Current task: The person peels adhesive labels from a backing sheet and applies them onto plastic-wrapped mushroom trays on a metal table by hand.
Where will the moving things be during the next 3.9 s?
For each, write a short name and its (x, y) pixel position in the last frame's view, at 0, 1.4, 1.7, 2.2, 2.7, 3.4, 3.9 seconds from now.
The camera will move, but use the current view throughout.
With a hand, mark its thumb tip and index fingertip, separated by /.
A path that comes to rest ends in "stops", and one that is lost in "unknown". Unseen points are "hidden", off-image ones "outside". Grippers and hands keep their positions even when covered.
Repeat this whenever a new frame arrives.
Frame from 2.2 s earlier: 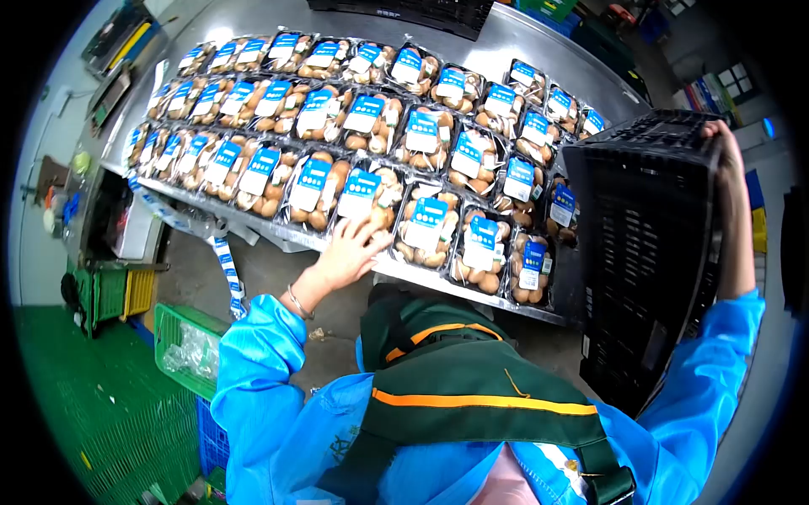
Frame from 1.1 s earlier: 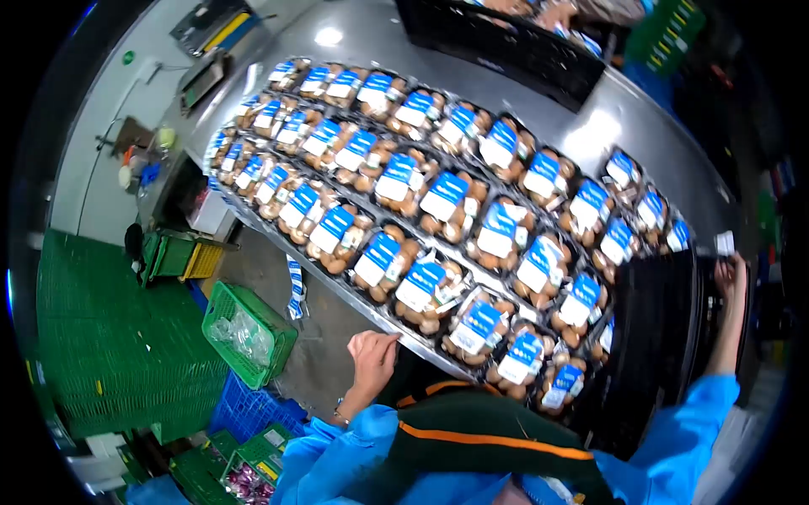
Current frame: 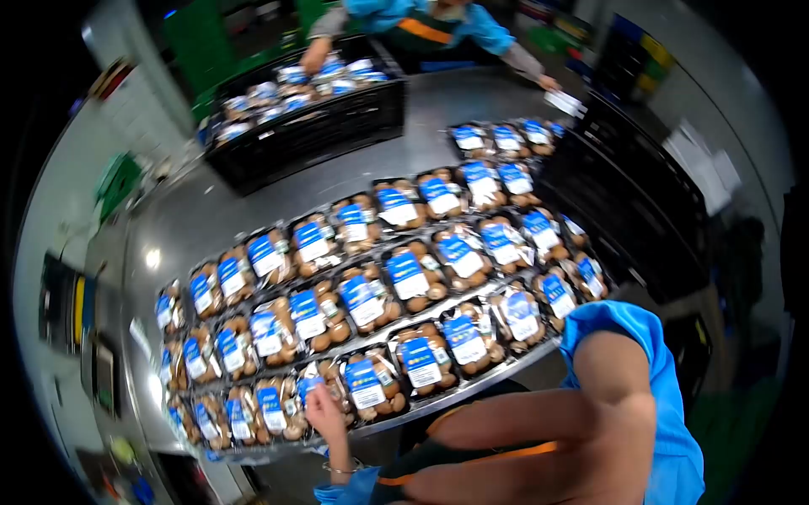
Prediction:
white backing sheet of green labels: hidden (482, 134) (524, 153) (524, 197) (546, 227) (535, 273) (497, 302)
left hand: (317, 387)/(330, 394) (471, 132)/(463, 132) (520, 167)/(506, 160) (535, 232)/(543, 234) (514, 296)/(473, 246) (512, 290)/(495, 262) (463, 306)/(454, 285)
right hand: outside (635, 207)/(632, 191) (562, 230)/(584, 183) (579, 220)/(578, 209) (601, 225)/(592, 224) (536, 284)/(534, 277) (569, 216)/(567, 208)

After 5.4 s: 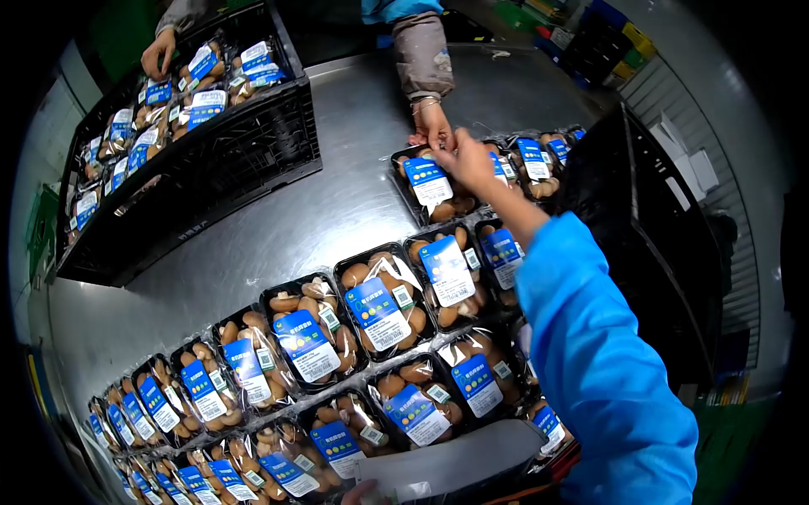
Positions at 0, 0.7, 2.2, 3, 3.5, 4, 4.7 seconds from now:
black plastic crate: (638, 227) (617, 247) (702, 449) (616, 405) (585, 394) stops
white backing sheet of green labels: (449, 465) outside (685, 488) (675, 413) (681, 361) (711, 364) (658, 432)
left hand: outside/(369, 484) outside (698, 469)/(694, 455) (678, 412)/(677, 393) (681, 376)/(677, 362) (706, 376)/(703, 360) (609, 502)/outside
right hand: (436, 153)/(454, 149) (731, 342)/(745, 337) unknown

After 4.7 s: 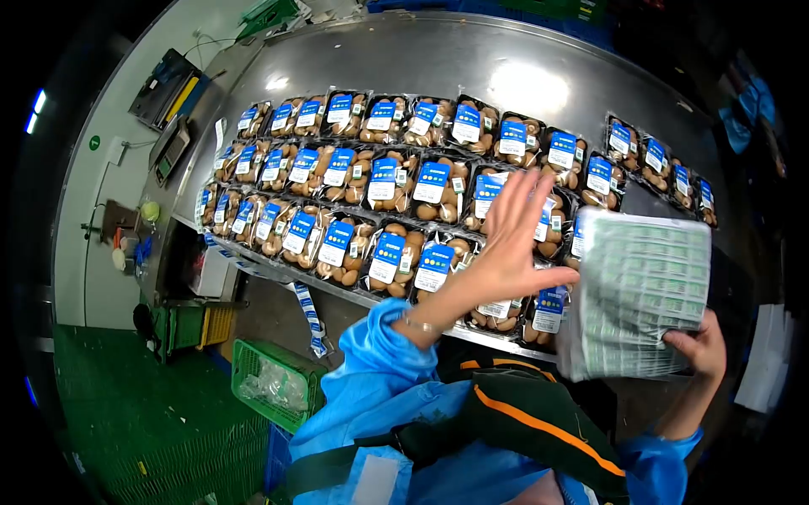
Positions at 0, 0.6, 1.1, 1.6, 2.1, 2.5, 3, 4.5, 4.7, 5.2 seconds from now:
white backing sheet of green labels: (636, 297) (621, 228) (669, 233) (662, 277) (633, 357) (656, 328) (671, 292) (665, 273) (715, 204) (685, 242)
small green sticker: hidden hidden hidden hidden (658, 372) (680, 298) (685, 259) hidden hidden hidden
left hand: (569, 274)/(548, 178) (544, 219)/(533, 200) (576, 225)/(561, 194) (573, 238)/(570, 187) (639, 358)/(640, 347) (669, 327)/(663, 324) (670, 269)/(661, 256) (658, 204)/(649, 187) (739, 218)/(730, 209) (638, 234)/(613, 193)
right hand: (666, 340)/(665, 321) (683, 301)/(686, 269) (697, 332)/(708, 301) (686, 334)/(687, 328) (672, 367)/(682, 336) (682, 347)/(686, 342) (681, 265)/(688, 261) (714, 189)/(723, 196) (732, 204)/(720, 206) (719, 280)/(713, 265)

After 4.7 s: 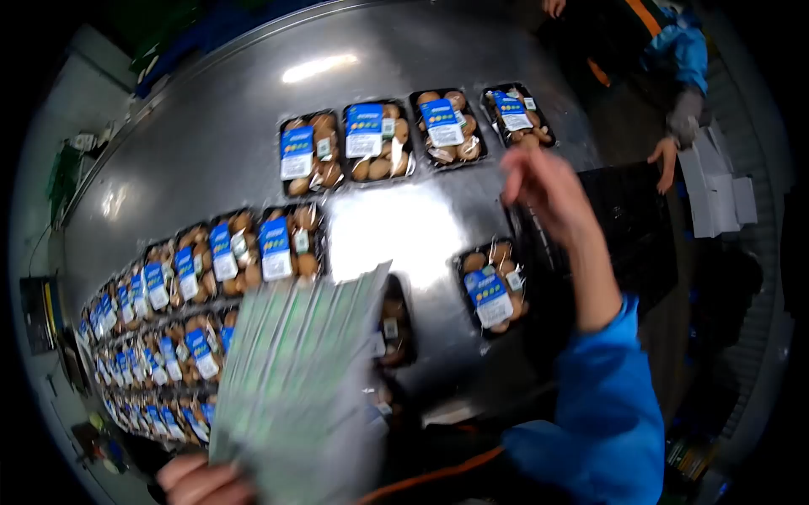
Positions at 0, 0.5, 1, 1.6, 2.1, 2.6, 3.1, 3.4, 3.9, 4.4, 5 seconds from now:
white backing sheet of green labels: (303, 385) (319, 419) (258, 445) (274, 475) (252, 501) outside outside outside (256, 448) (227, 412) (225, 428)
small green sticker: hidden hidden hidden hidden hidden hidden hidden hidden (329, 290) (447, 80) hidden
left hand: outside/(249, 496) (249, 427)/(206, 386) (195, 457)/(187, 443) (221, 473)/(183, 438) (207, 489)/(179, 456) outside outside outside/(249, 504) (225, 418)/(223, 401) (180, 412)/(179, 403) (182, 434)/(179, 424)
right hand: (532, 149)/(502, 164) (441, 448)/(431, 410) (364, 471)/(378, 424) outside/(370, 491) outside outside outside outside (341, 291)/(349, 273) (432, 92)/(453, 81) (314, 117)/(317, 105)

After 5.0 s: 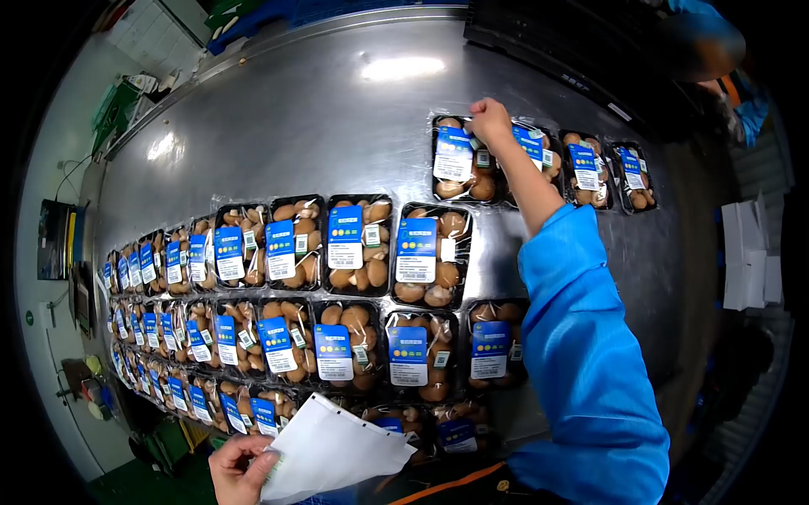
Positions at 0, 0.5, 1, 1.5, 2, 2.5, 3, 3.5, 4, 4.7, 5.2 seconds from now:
white backing sheet of green labels: (335, 451) (329, 470) outside outside (238, 504) (236, 451) (221, 458) (197, 460) (164, 459) (186, 470) (189, 472)
left hand: (267, 455)/(265, 442) (278, 478)/(268, 464) (312, 497)/(305, 474) (230, 491)/(232, 480) (237, 494)/(245, 480) (191, 441)/(191, 429) (174, 462)/(170, 449) (169, 454)/(168, 445) (152, 445)/(150, 435) (173, 443)/(171, 434) (181, 451)/(184, 443)
right hand: (468, 122)/(472, 111) (420, 207)/(422, 181) (339, 487)/(304, 465) outside/(247, 494) outside/(261, 503) (509, 309)/(537, 300) (414, 331)/(438, 321) (298, 337)/(306, 319) (177, 468)/(165, 450) (196, 480)/(192, 461) (200, 478)/(186, 471)

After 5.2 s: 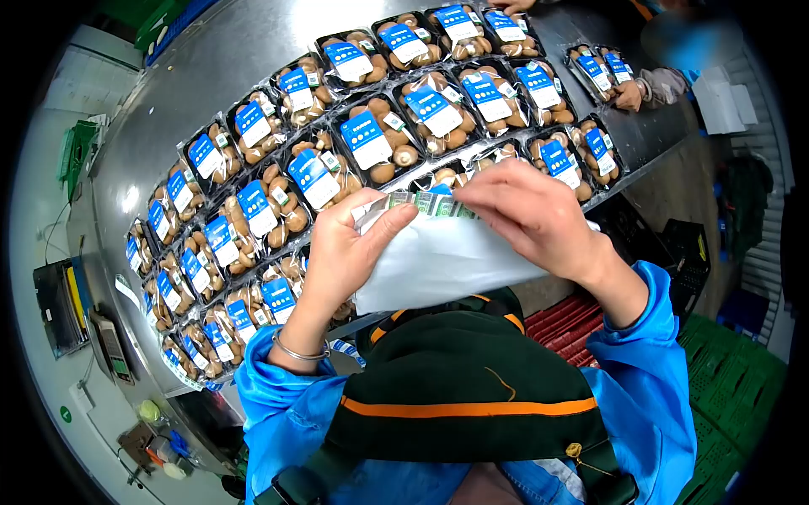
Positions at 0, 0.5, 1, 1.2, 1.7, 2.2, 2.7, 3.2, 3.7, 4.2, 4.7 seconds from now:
white backing sheet of green labels: (436, 252) (474, 249) (397, 267) (395, 275) (414, 308) (290, 344) (280, 324) (268, 312) (277, 301) (285, 291) (271, 289)
left hand: (411, 213)/(399, 214) (412, 189)/(412, 186) (295, 259)/(291, 258) (296, 276)/(290, 273) (330, 311)/(326, 301) (273, 311)/(279, 305) (213, 282)/(232, 291) (241, 291)/(233, 269) (279, 296)/(276, 273) (277, 292)/(272, 270) (264, 296)/(258, 276)
right hand: (481, 210)/(465, 190) (504, 220)/(501, 209) (597, 126)/(613, 118) (572, 126)/(575, 129) (506, 159)/(506, 141) (281, 308)/(271, 299) (408, 192)/(430, 174) (383, 205)/(392, 210) (392, 119)/(406, 126) (389, 217)/(400, 215) (416, 83)/(417, 69)

